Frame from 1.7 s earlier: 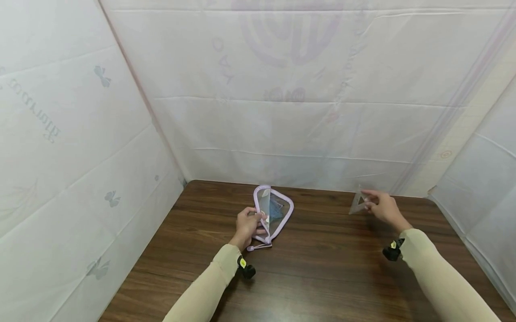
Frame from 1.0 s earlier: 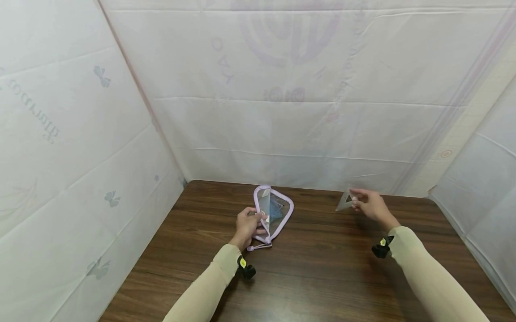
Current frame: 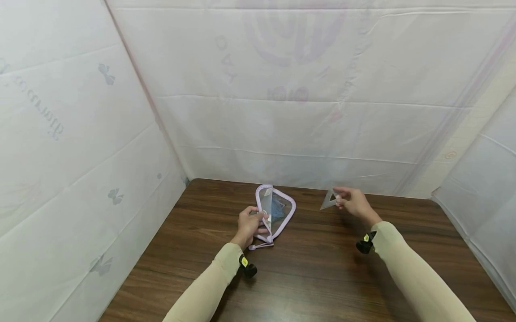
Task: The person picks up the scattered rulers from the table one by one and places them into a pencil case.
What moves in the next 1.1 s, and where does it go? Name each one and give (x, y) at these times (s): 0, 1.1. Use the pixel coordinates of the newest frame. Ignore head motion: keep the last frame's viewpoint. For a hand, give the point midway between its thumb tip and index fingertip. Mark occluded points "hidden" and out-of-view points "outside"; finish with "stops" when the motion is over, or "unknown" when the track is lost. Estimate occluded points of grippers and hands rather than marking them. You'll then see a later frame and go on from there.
clear triangular ruler: (329, 200) (308, 199)
right hand: (330, 195) (308, 193)

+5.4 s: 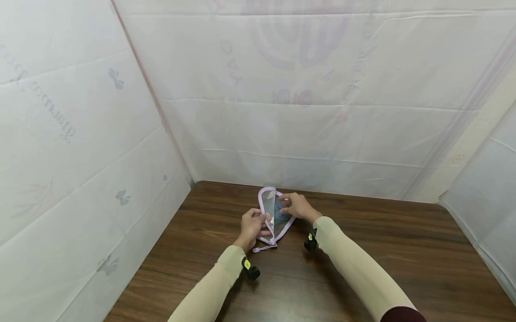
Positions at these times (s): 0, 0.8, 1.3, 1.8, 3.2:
right hand: (274, 206) (271, 201) (273, 194) (281, 190) (316, 192)

